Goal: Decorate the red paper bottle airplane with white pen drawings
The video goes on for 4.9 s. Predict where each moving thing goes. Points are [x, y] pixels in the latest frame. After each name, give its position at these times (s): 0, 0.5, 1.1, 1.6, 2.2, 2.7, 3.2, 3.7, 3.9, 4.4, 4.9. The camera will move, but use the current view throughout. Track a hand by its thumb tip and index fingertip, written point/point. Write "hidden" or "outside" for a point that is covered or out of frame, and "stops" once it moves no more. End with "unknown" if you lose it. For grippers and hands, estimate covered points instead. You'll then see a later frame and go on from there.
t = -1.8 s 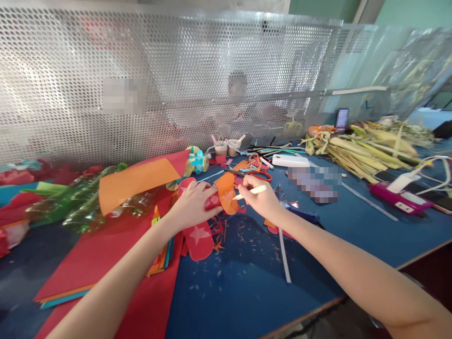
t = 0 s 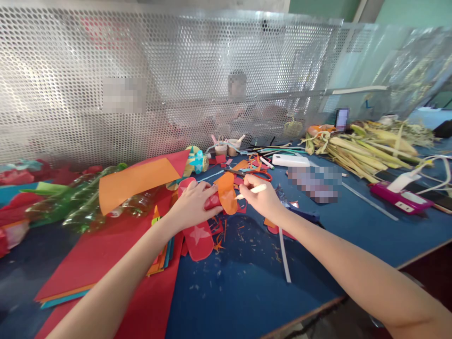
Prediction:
red paper bottle airplane: [207, 204] [207, 204] [207, 204] [186, 208] [186, 208] [186, 208] [195, 216] [194, 216] [194, 217] [196, 216] [196, 213]
white pen: [251, 191] [251, 191] [252, 191] [269, 172] [237, 211] [255, 186] [248, 188] hidden hidden hidden hidden
left hand: [223, 206]/[221, 192] [222, 206]/[220, 193] [222, 206]/[220, 194] [198, 180]/[205, 165] [236, 208]/[229, 168] [169, 208]/[167, 201] [181, 224]/[177, 211] [176, 232]/[176, 212] [176, 234]/[175, 212] [180, 236]/[175, 213] [182, 234]/[177, 211]
right hand: [241, 187]/[248, 193] [240, 186]/[248, 192] [240, 186]/[248, 193] [261, 160]/[260, 170] [224, 216]/[222, 211] [250, 188]/[247, 183] [251, 198]/[243, 195] stops

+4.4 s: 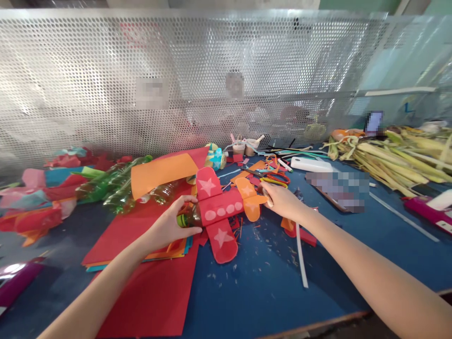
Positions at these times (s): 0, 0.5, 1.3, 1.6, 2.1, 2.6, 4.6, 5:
red paper bottle airplane: [219, 208] [219, 206] [218, 209] [218, 208] [213, 198] [222, 194] [141, 158] [128, 155]
left hand: [199, 226]/[195, 204] [201, 224]/[197, 202] [201, 226]/[197, 199] [201, 226]/[195, 203] [200, 215]/[195, 197] [211, 214]/[204, 198] [132, 144]/[140, 147] unknown
right hand: [268, 199]/[259, 195] [269, 200]/[259, 194] [269, 197]/[258, 194] [269, 197]/[259, 193] [261, 188]/[259, 187] [247, 191]/[247, 181] [251, 191]/[261, 187] [250, 193]/[259, 188]

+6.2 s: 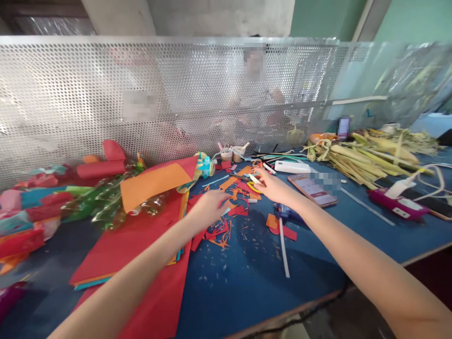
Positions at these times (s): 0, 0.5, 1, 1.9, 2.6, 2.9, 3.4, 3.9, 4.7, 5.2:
white pen: [256, 180] [251, 185] [246, 186] [254, 185] [248, 182] [246, 180] hidden hidden hidden hidden
white pen cap: hidden [236, 184] [238, 180] [248, 180] hidden hidden hidden hidden hidden hidden
orange paper sheet: [154, 183] [154, 183] [154, 183] [154, 183] [147, 186] [146, 179] [213, 213] [200, 209] [203, 205] [203, 205]
notched red paper sheet: [186, 166] [186, 166] [186, 166] [186, 166] [184, 167] [169, 163] [239, 192] [242, 172] [249, 164] [237, 172]
left hand: [229, 204]/[231, 200] [242, 184]/[241, 184] [242, 182]/[240, 181] [217, 186]/[219, 185] [179, 185]/[174, 178] [178, 174]/[173, 167] [207, 239]/[223, 224] [193, 234]/[211, 221] [200, 197]/[192, 179] [160, 197]/[159, 189]
right hand: [256, 185]/[250, 175] [251, 187]/[252, 191] [248, 192]/[250, 196] [258, 191]/[252, 186] [243, 189]/[239, 185] [238, 201]/[233, 201] [243, 192]/[241, 191] [261, 172]/[260, 170] [266, 170]/[271, 168] [259, 174]/[261, 171]

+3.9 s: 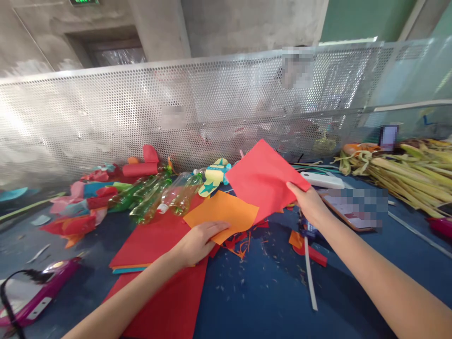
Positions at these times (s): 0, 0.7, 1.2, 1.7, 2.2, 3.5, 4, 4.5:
orange paper sheet: [222, 214] [227, 190] stops
notched red paper sheet: [265, 180] [273, 172] [260, 180] [245, 219] [244, 219] [237, 234] [236, 237] [235, 242]
yellowish plastic bottle with green cap: [186, 197] [186, 197] [182, 197] [187, 201] [195, 207] hidden [235, 199] [238, 198]
left hand: [213, 237]/[230, 227] [222, 201]/[215, 183] [185, 197]/[185, 189] unknown
right hand: [286, 181]/[284, 179] [292, 180]/[297, 178] [284, 183]/[286, 181] [266, 204]/[264, 201] [264, 204]/[263, 199] [265, 194]/[262, 182] [266, 197]/[273, 186] [267, 192]/[274, 187]

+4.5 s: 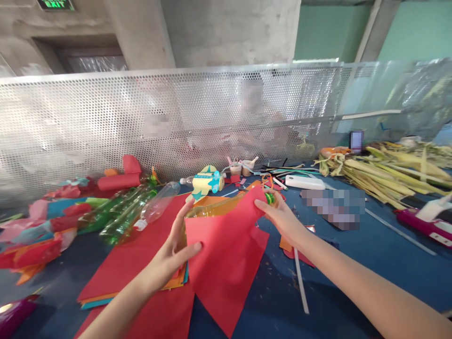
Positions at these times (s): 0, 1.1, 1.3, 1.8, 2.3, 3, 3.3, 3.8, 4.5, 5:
notched red paper sheet: [225, 254] [221, 235] [221, 235] [218, 242] [219, 243] [221, 250] [216, 252] [222, 224] [220, 229] [219, 224]
yellowish plastic bottle with green cap: [225, 207] [263, 198] [264, 198] [266, 195] [266, 194] [226, 204] [225, 200] [247, 189] [269, 195] [264, 197]
left hand: [198, 243]/[190, 203] [189, 224]/[190, 218] [192, 221]/[194, 219] [192, 223]/[190, 214] [188, 228]/[189, 212] [201, 239]/[192, 210] [196, 232]/[189, 206] [207, 250]/[232, 242] [236, 214]/[242, 185] [238, 211]/[227, 183]
right hand: [255, 198]/[262, 193] [253, 204]/[258, 193] [252, 208]/[257, 190] [255, 203]/[262, 185] [254, 203]/[265, 180] [258, 202]/[266, 179] [258, 202]/[268, 188] [262, 195]/[274, 185] [261, 201]/[272, 188] [272, 189]/[270, 191]

